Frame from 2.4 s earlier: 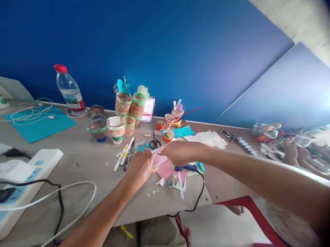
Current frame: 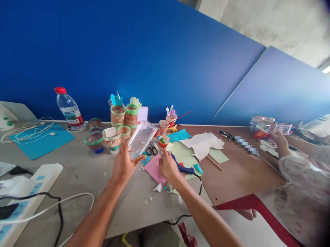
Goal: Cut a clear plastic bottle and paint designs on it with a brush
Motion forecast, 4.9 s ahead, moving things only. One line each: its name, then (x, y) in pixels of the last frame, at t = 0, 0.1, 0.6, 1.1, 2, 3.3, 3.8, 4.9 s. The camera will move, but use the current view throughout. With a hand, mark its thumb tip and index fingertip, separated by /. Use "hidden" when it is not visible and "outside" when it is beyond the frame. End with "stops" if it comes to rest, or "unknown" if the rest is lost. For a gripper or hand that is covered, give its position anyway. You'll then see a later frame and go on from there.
clear plastic bottle: (141, 139) (139, 139) (139, 140) (144, 142) (147, 143) (150, 148) (152, 149) (153, 156)
black-handled scissors: (152, 148) (152, 148) (152, 148) (156, 148) (168, 148) (172, 171) (172, 168) (171, 172)
slim utility knife: (160, 151) (160, 151) hidden hidden (161, 159) (161, 159) (161, 159) hidden
left hand: (145, 155)/(130, 138) (144, 153)/(129, 137) (135, 149)/(136, 139) (142, 154)/(138, 142) (144, 156)/(138, 142) (146, 159)/(142, 144) (146, 161)/(144, 146) (147, 166)/(147, 153)
right hand: (162, 159)/(161, 150) (162, 158)/(161, 149) (162, 157)/(161, 153) (149, 147)/(149, 147) (171, 153)/(172, 155) (170, 176)/(163, 171) (172, 171)/(167, 174) (169, 176)/(170, 182)

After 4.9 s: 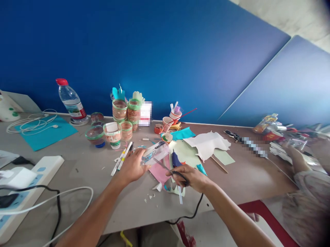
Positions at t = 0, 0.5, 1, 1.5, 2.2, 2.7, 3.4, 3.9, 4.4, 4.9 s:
black-handled scissors: (172, 172) (173, 169) (172, 166) (171, 163) (170, 161) (166, 160) (166, 168) (168, 176) stops
left hand: (147, 164)/(149, 151) (147, 163)/(147, 150) (147, 163)/(147, 151) (148, 163)/(147, 151) (147, 161)/(147, 151) (148, 162)/(148, 152) (149, 165)/(146, 151) (151, 167)/(148, 159) (152, 167)/(145, 159) (152, 169)/(146, 159)

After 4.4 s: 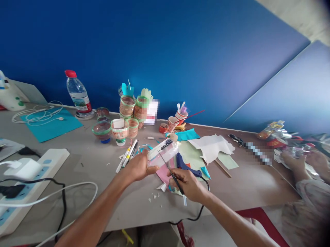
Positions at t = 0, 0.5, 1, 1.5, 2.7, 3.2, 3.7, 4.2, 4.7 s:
clear plastic bottle: (162, 153) (165, 156) (164, 153) (164, 153) (165, 156) (166, 157) (168, 157) (167, 155) (163, 151)
black-handled scissors: (172, 174) (174, 176) (174, 175) (173, 172) (177, 175) (178, 175) (184, 178) (182, 174) (181, 174)
left hand: (157, 166)/(150, 158) (158, 169)/(151, 157) (159, 166)/(149, 154) (157, 167)/(150, 158) (161, 172)/(157, 160) (161, 175)/(158, 160) (164, 174)/(163, 157) (164, 174)/(160, 164) (162, 167)/(156, 157)
right hand: (168, 180)/(169, 181) (168, 185)/(170, 183) (169, 179)/(175, 183) (168, 177)/(175, 180) (172, 179)/(179, 182) (175, 180)/(184, 183) (181, 184)/(187, 187) (177, 182)/(179, 179) (179, 180)/(192, 183)

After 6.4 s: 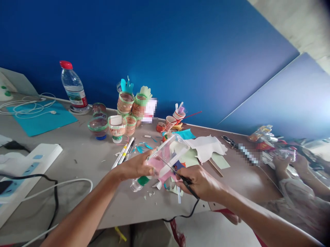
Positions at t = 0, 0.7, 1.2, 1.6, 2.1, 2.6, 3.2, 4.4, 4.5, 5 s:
left hand: (159, 174)/(161, 157) (160, 169)/(160, 160) (160, 168)/(160, 159) (161, 168)/(160, 160) (161, 169)/(160, 159) (162, 165)/(160, 160) (159, 163)/(160, 160) (159, 163)/(159, 161) (159, 163)/(159, 161) (161, 169)/(157, 162)
right hand: (178, 182)/(187, 185) (178, 185)/(178, 182) (178, 182)/(181, 182) (178, 181)/(185, 186) (181, 191)/(180, 185) (177, 186)/(171, 172) (177, 180)/(183, 183) (177, 184)/(176, 177) (179, 183)/(174, 179) (180, 186)/(182, 185)

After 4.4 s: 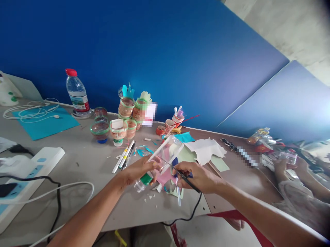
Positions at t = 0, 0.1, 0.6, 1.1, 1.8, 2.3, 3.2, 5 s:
clear plastic bottle: (161, 160) (162, 160) (164, 161) (164, 160) (164, 155) (160, 152) (162, 157) (154, 152)
black-handled scissors: (178, 172) (179, 172) (180, 174) (181, 176) (179, 173) (179, 174) (180, 178) (196, 183)
left hand: (159, 165)/(159, 163) (159, 165)/(159, 163) (161, 171)/(158, 165) (160, 168)/(160, 163) (160, 167)/(157, 161) (158, 166)/(155, 158) (160, 170)/(155, 163) (156, 158)/(152, 157)
right hand: (176, 185)/(176, 179) (178, 184)/(174, 180) (179, 187)/(182, 186) (181, 189)/(178, 183) (177, 185)/(177, 181) (175, 181)/(176, 179) (178, 183)/(188, 186) (200, 195)/(203, 200)

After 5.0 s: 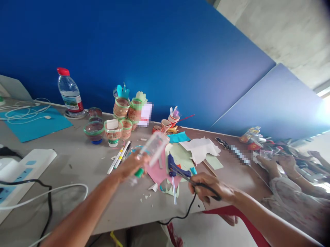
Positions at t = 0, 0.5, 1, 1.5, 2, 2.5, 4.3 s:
clear plastic bottle: (151, 152) (156, 154) (157, 155) (158, 155) (158, 158) (152, 155) (157, 160)
black-handled scissors: (192, 182) (189, 178) (182, 172) (182, 173) (183, 176) (198, 173) (173, 171)
left hand: (152, 158)/(149, 157) (154, 164)/(152, 159) (155, 165)/(152, 161) (156, 168)/(155, 162) (157, 168)/(154, 164) (150, 155)/(152, 158) (156, 161)/(154, 164)
right hand: (195, 194)/(199, 198) (194, 188)/(184, 189) (182, 181)/(181, 185) (178, 186)/(196, 186) (179, 187)/(197, 188) (197, 186)/(189, 187) (165, 180)/(170, 180)

